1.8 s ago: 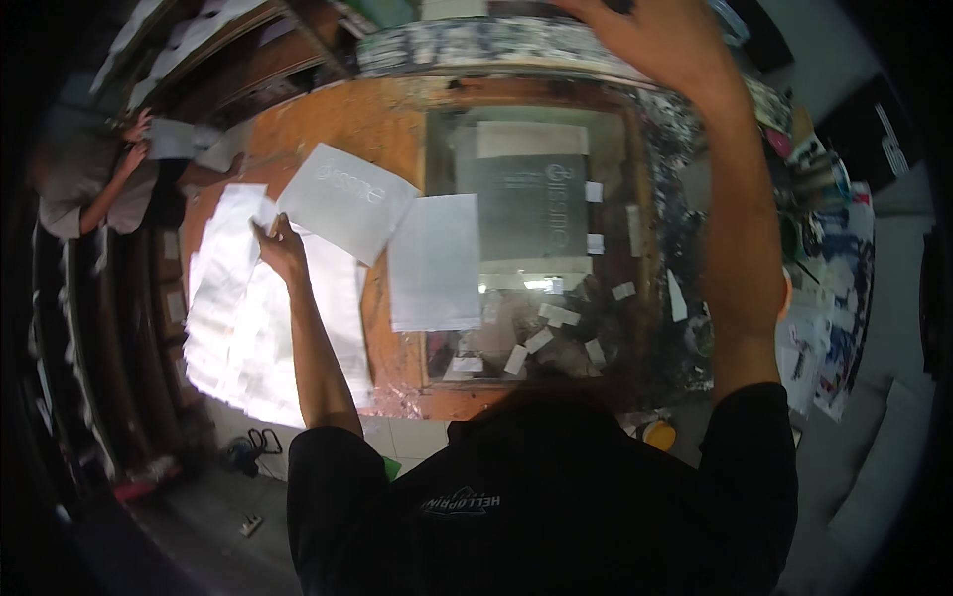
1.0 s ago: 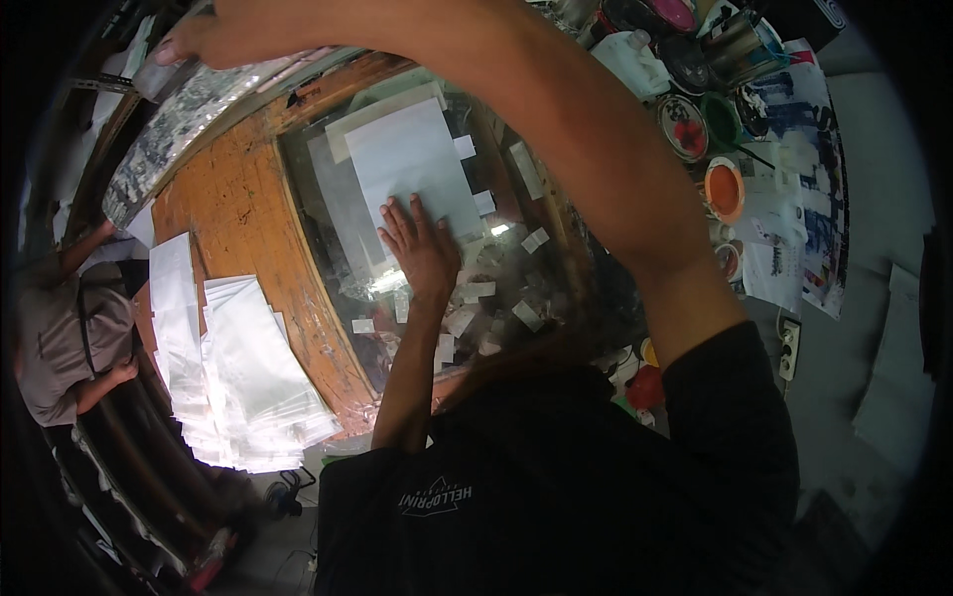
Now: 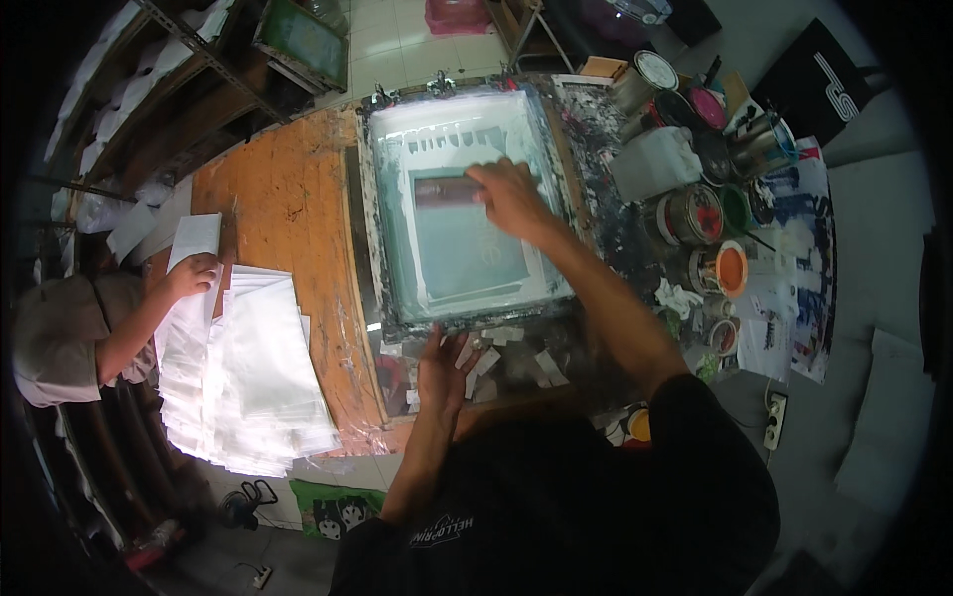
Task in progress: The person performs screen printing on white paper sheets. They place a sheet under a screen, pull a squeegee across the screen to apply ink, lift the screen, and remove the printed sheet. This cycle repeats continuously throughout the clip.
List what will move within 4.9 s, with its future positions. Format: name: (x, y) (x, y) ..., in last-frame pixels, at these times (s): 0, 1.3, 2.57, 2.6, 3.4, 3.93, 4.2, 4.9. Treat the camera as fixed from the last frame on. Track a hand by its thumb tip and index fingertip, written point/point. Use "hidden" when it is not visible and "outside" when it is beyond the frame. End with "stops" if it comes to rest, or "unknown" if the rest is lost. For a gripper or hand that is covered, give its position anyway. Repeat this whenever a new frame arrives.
hinged screen printing frame: (465, 209) (477, 213) (457, 105) (458, 105) (408, 99) (435, 107) (427, 116) (474, 214)
wooden squeegee: (468, 191) (480, 289) (479, 5) (480, 7) (421, 24) (362, 49) (356, 60) (481, 266)
white sheet: hidden hidden hidden hidden (373, 269) (485, 221) (484, 232) hidden
left hand: (431, 330)/(441, 322) (422, 335)/(433, 327) (205, 340)/(187, 345) (222, 354)/(200, 357) (437, 287)/(417, 260) (485, 277)/(468, 248) (488, 287)/(473, 256) (431, 323)/(438, 320)
right hand: (482, 196)/(469, 179) (472, 303)/(470, 279) (459, 1)/outside (466, 2)/outside (419, 44)/(465, 30) (411, 34)/(457, 48) (410, 49)/(460, 61) (480, 281)/(464, 244)

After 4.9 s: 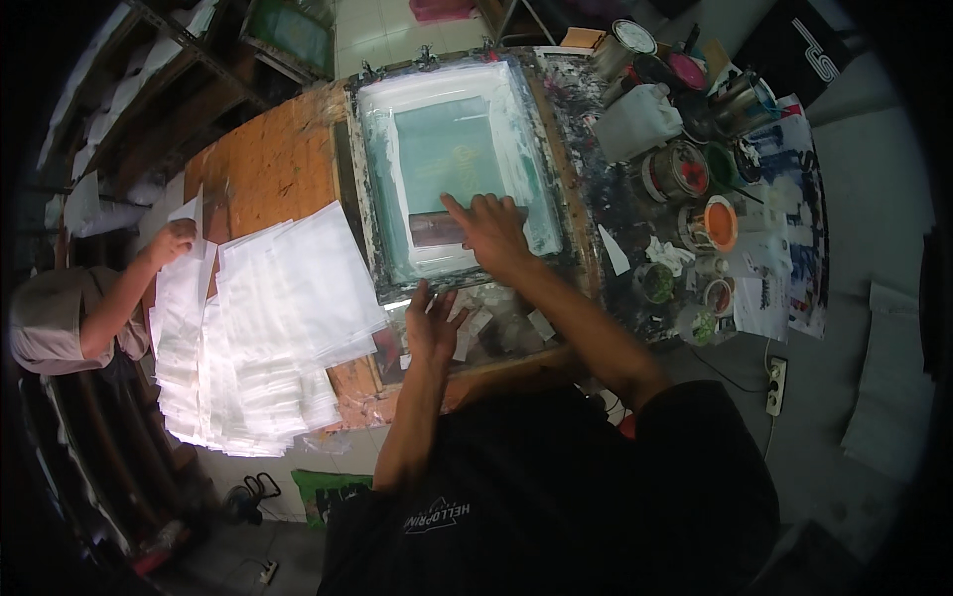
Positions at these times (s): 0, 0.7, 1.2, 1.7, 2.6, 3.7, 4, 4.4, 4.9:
hinged screen printing frame: (459, 176) (454, 176) (454, 165) (430, 74) (400, 49) (466, 154) (450, 170) stops
wooden squeegee: (468, 225) (443, 119) (469, 236) (392, 20) hidden (466, 184) (465, 133) (449, 127) (470, 262)
white sheet: hidden hidden hidden (450, 186) (239, 226) stops
left hand: (421, 285)/(428, 286) (417, 288)/(427, 291) (412, 291)/(425, 291) (382, 154)/(380, 147) (427, 272)/(406, 246) (428, 283)/(401, 256) (423, 288)/(434, 287) (425, 302)/(436, 294) (425, 293)/(436, 286)
right hand: (467, 241)/(449, 204) (445, 128)/(426, 101) (466, 248)/(441, 214) (380, 14)/outside (386, 1)/outside (436, 196)/(439, 147) (474, 141)/(462, 130) (452, 131)/(443, 127) (479, 271)/(458, 256)

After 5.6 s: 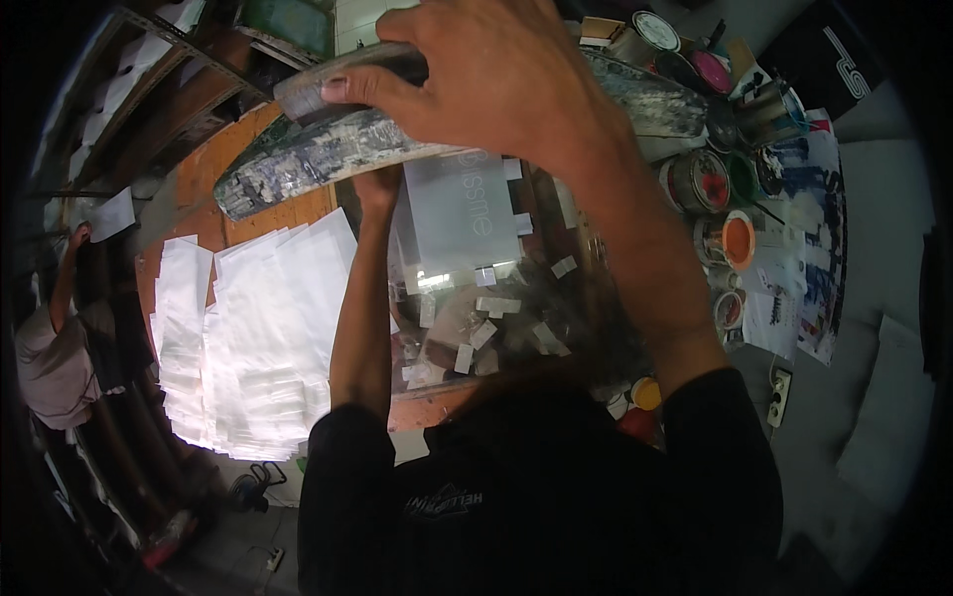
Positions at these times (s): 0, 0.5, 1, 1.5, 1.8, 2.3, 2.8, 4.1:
hinged screen printing frame: (439, 131) (398, 71) (440, 91) (437, 91) (476, 125) (470, 177) (462, 179) (445, 59)
wooden squeegee: (380, 77) (363, 21) (346, 35) (364, 44) (400, 84) (482, 249) (460, 165) outside
white sheet: (459, 209) (295, 214) (238, 208) stops
white sheet: hidden hidden (461, 180) (471, 193) (473, 208) hidden hidden (472, 199)
left hand: (393, 156)/(381, 142) (253, 241)/(239, 241) (506, 226)/(492, 196) (486, 258)/(477, 228) (469, 264)/(457, 232) (424, 294)/(441, 294) (423, 297)/(439, 293) (425, 146)/(418, 141)
right hand: (382, 69)/(429, 58) (383, 6)/(459, 20) (382, 17)/(454, 43) (395, 5)/(459, 40) (380, 108)/(425, 77) (487, 253)/(460, 220) (466, 167)/(441, 136) outside

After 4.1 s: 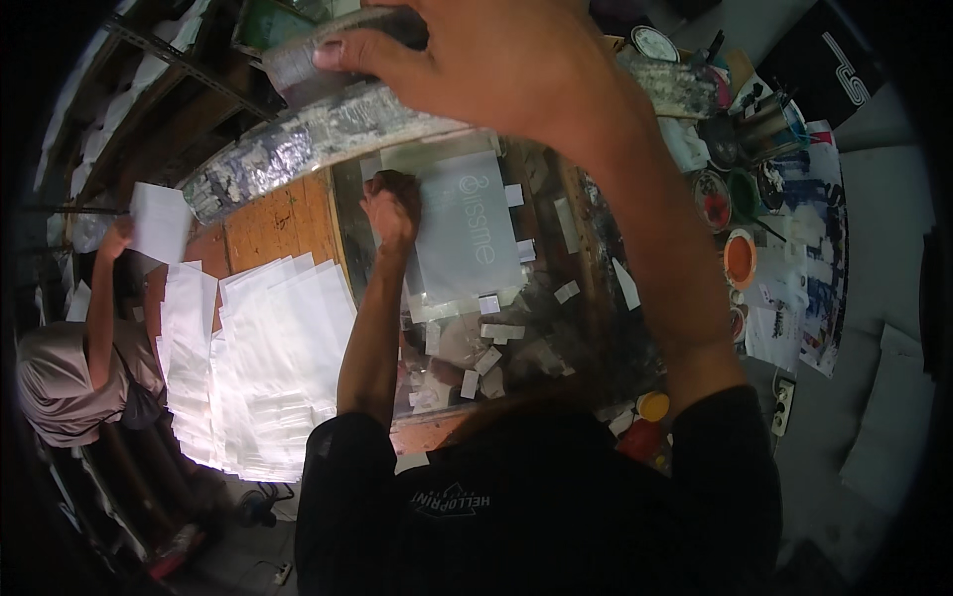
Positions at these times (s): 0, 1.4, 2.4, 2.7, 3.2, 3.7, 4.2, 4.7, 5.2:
hinged screen printing frame: (417, 112) (407, 107) (453, 206) (455, 210) (463, 209) (437, 198) (381, 117) (382, 133) (420, 119)
wooden squeegee: (365, 48) (342, 48) (448, 121) (456, 180) (476, 297) (394, 155) (319, 64) (328, 86) (324, 80)
white sheet: (465, 225) (207, 264) stops
white sheet: hidden (467, 218) hidden hidden hidden (461, 250) (396, 221) (193, 284) (193, 284)
white sheet: hidden hidden hidden hidden hidden hidden (344, 343) (382, 281) (477, 221)
left hand: (412, 176)/(405, 171) (483, 281)/(469, 253) (436, 334)/(447, 326) (429, 338)/(442, 328) (427, 333)/(439, 325) (363, 212)/(358, 191) (309, 229)/(308, 224) (443, 286)/(416, 259) (482, 277)/(462, 251)
right hand: (362, 37)/(403, 8) (403, 14)/(437, 46) (453, 129)/(437, 120) (462, 190)/(445, 183) (480, 310)/(464, 291) (360, 182)/(418, 123) (337, 65)/(435, 72) (339, 76)/(425, 50) (357, 42)/(422, 49)

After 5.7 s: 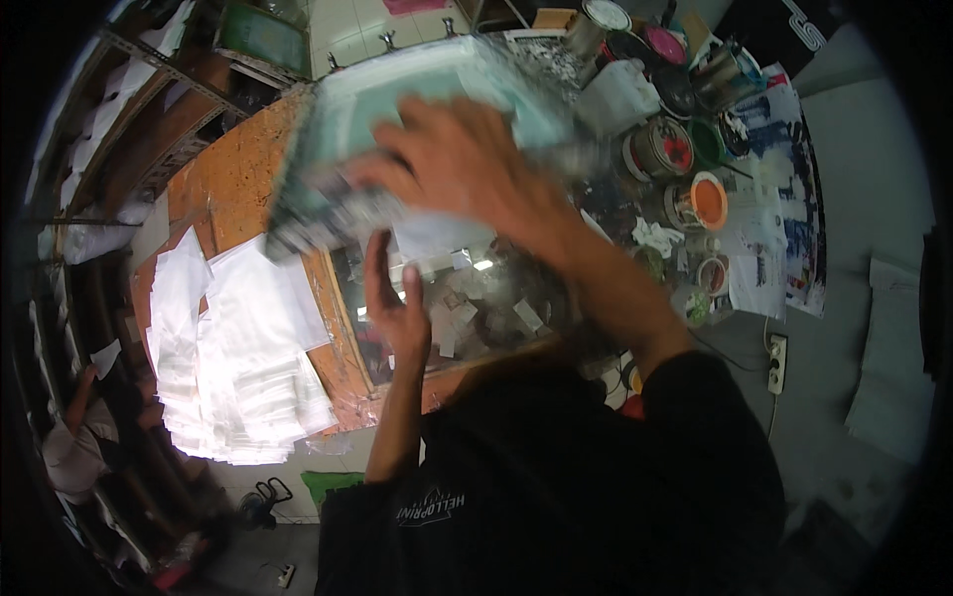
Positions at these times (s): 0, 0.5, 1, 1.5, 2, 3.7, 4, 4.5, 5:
hinged screen printing frame: (429, 142) (426, 172) (422, 171) (422, 170) (383, 96) (349, 58) (403, 88) (430, 171) (427, 172)
wooden squeegee: (410, 161) (444, 234) (413, 137) (441, 234) (341, 58) (290, 16) (346, 57) (419, 95) (432, 188)
white sheet: (442, 235) hidden hidden hidden (422, 189) (186, 227) stops
left hand: (407, 272)/(380, 243) (397, 286)/(417, 287) (397, 290)/(416, 295) (395, 293)/(408, 295) (338, 150)/(344, 142) (454, 246)/(435, 219) (445, 240)/(425, 211) (405, 292)/(418, 288) (401, 297)/(416, 291)
right hand: (360, 186)/(386, 145) (449, 235)/(417, 206) (421, 138)/(393, 114) (443, 238)/(411, 208) (315, 58)/(352, 25) outside/(368, 5) (315, 85)/(349, 44) (425, 101)/(409, 92) (443, 199)/(419, 187)

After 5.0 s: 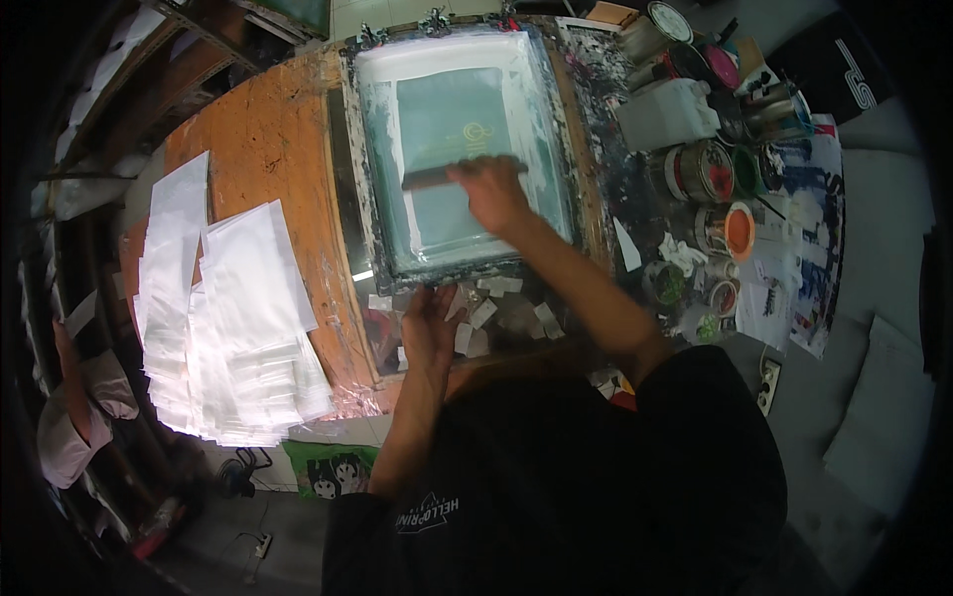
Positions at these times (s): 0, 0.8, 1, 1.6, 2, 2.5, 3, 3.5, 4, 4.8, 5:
hinged screen printing frame: (462, 155) (489, 123) (455, 90) (404, 7) (424, 16) (460, 22) (446, 27) (482, 149) (461, 150) (456, 157) (464, 153)
wooden squeegee: (465, 173) (474, 148) (393, 30) outside outside outside outside (468, 204) (470, 210) (458, 161) (480, 228)
white sheet: hidden (498, 240) (457, 185) (242, 217) (178, 223) stops
white sheet: hidden hidden hidden hidden (301, 254) (447, 161) (462, 168) hidden hidden hidden hidden
left hand: (419, 286)/(434, 280) (389, 233)/(395, 193) (372, 123)/(362, 112) (193, 265)/(187, 262) (323, 285)/(286, 282) (489, 211)/(466, 176) (481, 237)/(461, 207) (423, 293)/(397, 253) (418, 274)/(432, 272) (418, 281)/(430, 282) (416, 283)/(432, 281)
right hand: (475, 186)/(450, 170) (430, 159)/(475, 114) (376, 23)/(445, 16) outside outside outside outside (433, 215)/(450, 175) (474, 223)/(451, 192) (469, 170)/(441, 142) (478, 236)/(453, 203)

